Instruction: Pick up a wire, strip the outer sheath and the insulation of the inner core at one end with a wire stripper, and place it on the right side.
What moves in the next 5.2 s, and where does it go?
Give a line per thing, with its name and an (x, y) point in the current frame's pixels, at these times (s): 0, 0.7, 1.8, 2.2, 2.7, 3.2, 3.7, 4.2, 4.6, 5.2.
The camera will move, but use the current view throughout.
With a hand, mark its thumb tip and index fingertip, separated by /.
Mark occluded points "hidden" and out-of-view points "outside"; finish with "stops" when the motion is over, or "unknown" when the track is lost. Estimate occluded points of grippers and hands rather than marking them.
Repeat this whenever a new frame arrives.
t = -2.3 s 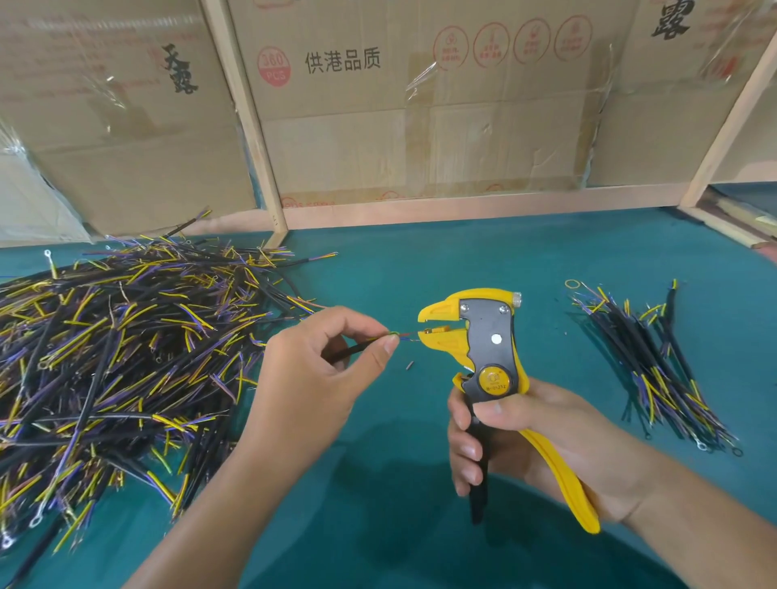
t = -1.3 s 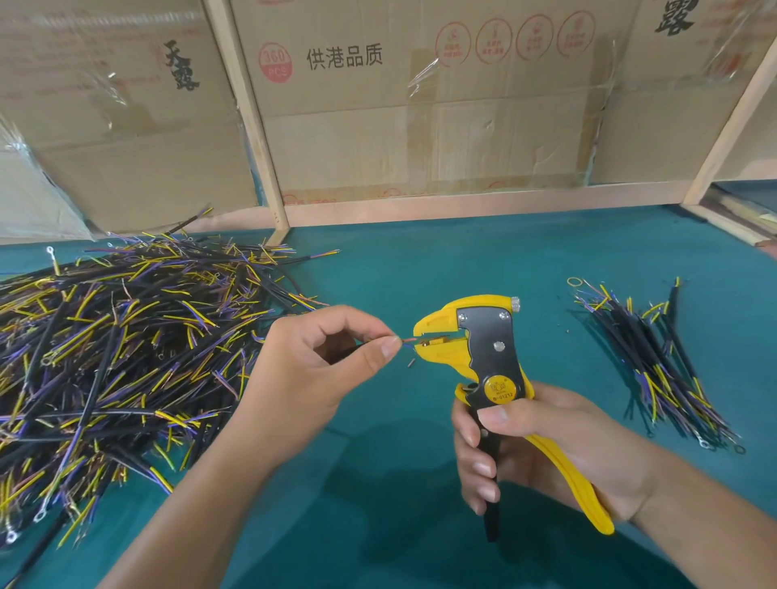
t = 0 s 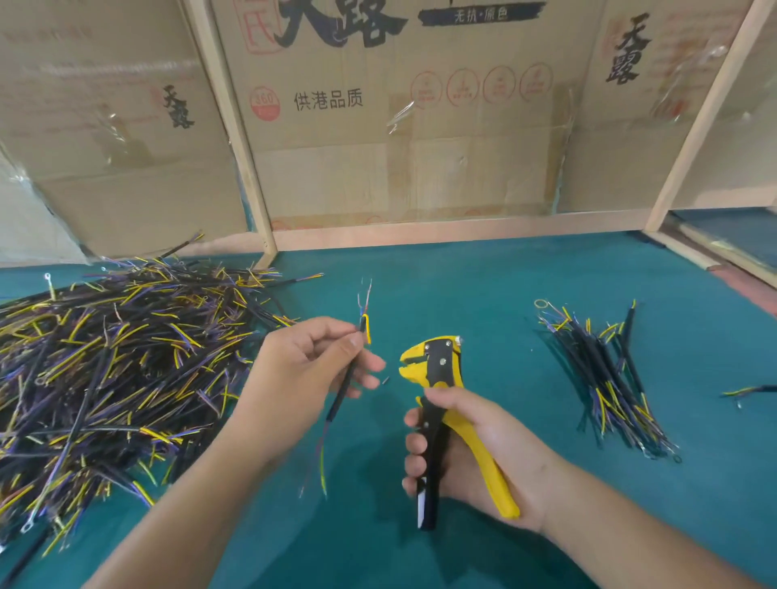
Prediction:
black sheathed wire with colored cores: (344, 386) (629, 349) stops
black sheathed wire with colored cores: hidden hidden (259, 272) (342, 390) (353, 379) (363, 381) (370, 366) (370, 366) (355, 367) (373, 380)
left hand: (354, 336)/(362, 345) (473, 301)/(479, 313) (265, 281)/(248, 274) (364, 348)/(360, 360) (344, 334)/(360, 331) (345, 334)/(359, 334) (355, 329)/(363, 329) (350, 328)/(355, 326) (328, 330)/(341, 326) (350, 342)/(358, 333)
right hand: (418, 394)/(406, 428) (418, 411)/(405, 424) (410, 415)/(393, 434) (420, 402)/(400, 420) (421, 398)/(405, 413) (409, 424)/(394, 427) (405, 430)/(393, 425) (406, 430)/(390, 424) (407, 429)/(390, 424) (399, 433)/(401, 444)

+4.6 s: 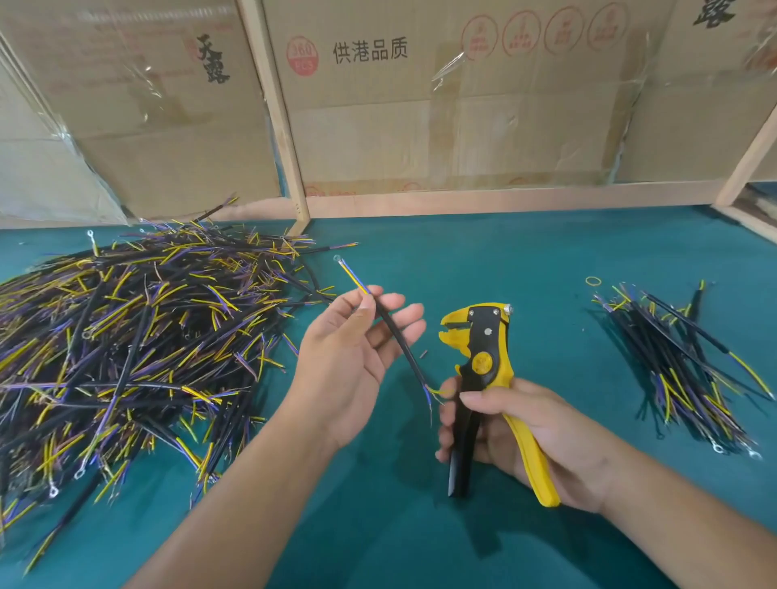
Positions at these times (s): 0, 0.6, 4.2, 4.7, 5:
yellow and black wire stripper: (482, 364) (488, 378) hidden (502, 384) (504, 382)
black sheathed wire with colored cores: (398, 338) (416, 352) (391, 354) (387, 351) (385, 350)
left hand: (370, 297)/(385, 293) (392, 311)/(401, 302) (412, 315)/(410, 329) stops
right hand: (454, 405)/(433, 398) (445, 408)/(448, 420) unknown

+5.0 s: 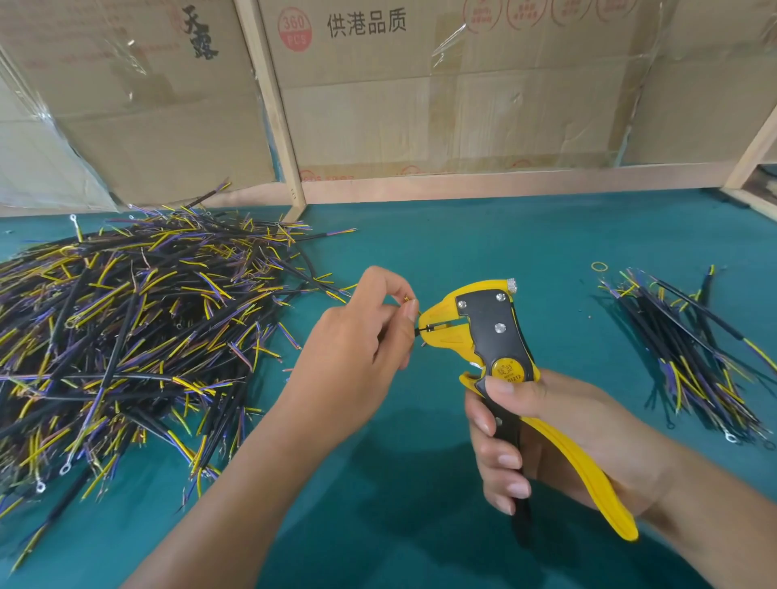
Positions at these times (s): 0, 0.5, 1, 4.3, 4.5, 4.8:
yellow and black wire stripper: (509, 371) (513, 367) (525, 351) hidden (521, 361) (549, 337)
left hand: (414, 302)/(409, 311) (423, 344)/(412, 341) (433, 319)/(416, 328) (430, 354)/(426, 357) (430, 351)/(427, 354) (421, 348)/(422, 349)

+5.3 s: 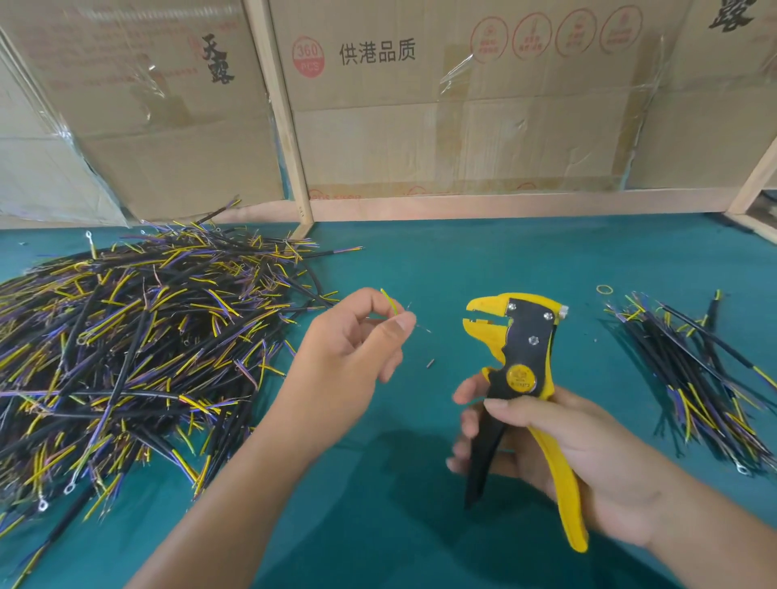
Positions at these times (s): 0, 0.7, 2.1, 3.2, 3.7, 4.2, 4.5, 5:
yellow and black wire stripper: (521, 379) (517, 404) (537, 405) (500, 401) (506, 419) (512, 402) (494, 402) (494, 400)
black sheathed wire with colored cores: (367, 334) (382, 338) (402, 345) (415, 402) (607, 354) (731, 357) stops
left hand: (408, 315)/(401, 335) (420, 316)/(416, 341) (437, 326)/(431, 356) (439, 361)/(455, 365) (611, 283)/(609, 295) (543, 288)/(548, 291) (301, 305)/(318, 293) (338, 251)/(332, 248)
right hand: (480, 409)/(449, 405) (467, 435)/(454, 445) (475, 418)/(502, 466) (450, 424)/(447, 447) (468, 418)/(467, 445) (438, 370)/(442, 409) (449, 423)/(450, 452) (455, 415)/(451, 451)

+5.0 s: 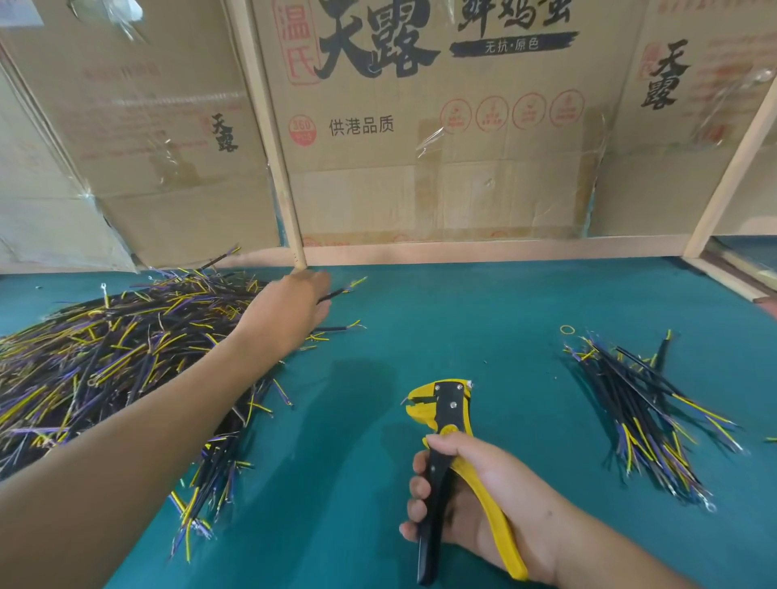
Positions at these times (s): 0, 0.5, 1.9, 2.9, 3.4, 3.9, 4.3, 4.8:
yellow and black wire stripper: (449, 435) (449, 434) (471, 406) (493, 393) (491, 394) stops
black sheathed wire with colored cores: (313, 302) (348, 388) (372, 406) (399, 460) (422, 467) (399, 475) (400, 485) (399, 465)
left hand: (322, 298)/(317, 296) (379, 361)/(391, 371) (401, 388)/(400, 391) (430, 421)/(451, 391) (444, 426)/(461, 409) (439, 427)/(455, 439) (441, 440)/(453, 447) (439, 430)/(437, 431)
right hand: (415, 448)/(412, 482) (415, 449)/(411, 480) (437, 412)/(427, 433) (451, 396)/(463, 424) (449, 407)/(444, 425) (454, 404)/(438, 418) (452, 418)/(447, 428) (450, 418)/(448, 423)

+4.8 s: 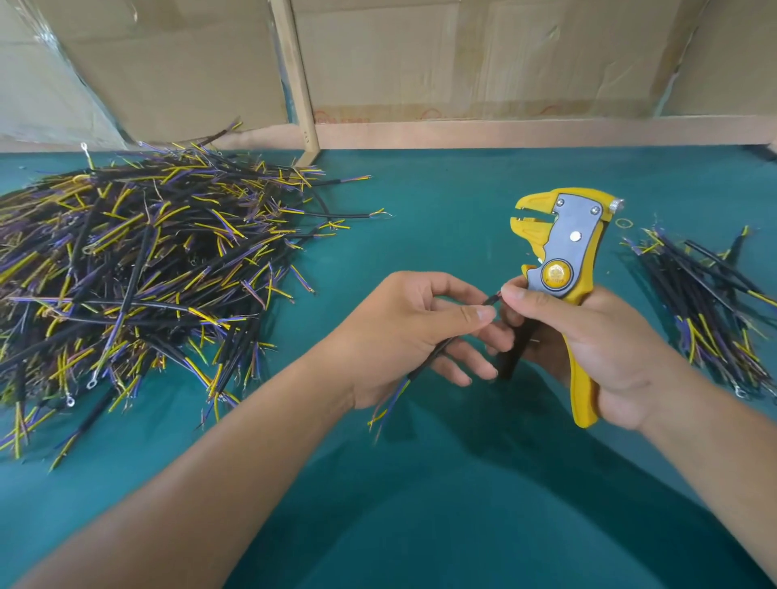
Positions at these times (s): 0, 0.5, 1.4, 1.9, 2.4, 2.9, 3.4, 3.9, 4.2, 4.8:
yellow and black wire stripper: (557, 276) (558, 276) (558, 276) (535, 295) (548, 290) (563, 279) (560, 278) (552, 284) (555, 281) (561, 280)
black sheathed wire with colored cores: (442, 347) (438, 341) (426, 353) (425, 270) (430, 274) (412, 300) (424, 300) (424, 310) (423, 314) (431, 324)
left hand: (490, 311)/(486, 313) (486, 311)/(478, 309) (477, 311)/(475, 303) (411, 235)/(415, 244) (438, 242)/(421, 248) (467, 294)/(459, 310) (469, 292)/(463, 309) (447, 300)/(486, 295) (453, 306)/(457, 315) (466, 323)/(465, 323)
right hand: (507, 297)/(500, 305) (507, 299)/(500, 306) (505, 297)/(503, 310) (486, 314)/(480, 336) (496, 312)/(493, 322) (508, 297)/(504, 309) (511, 283)/(501, 311) (501, 304)/(501, 314) (508, 302)/(503, 311) (510, 296)/(506, 311)

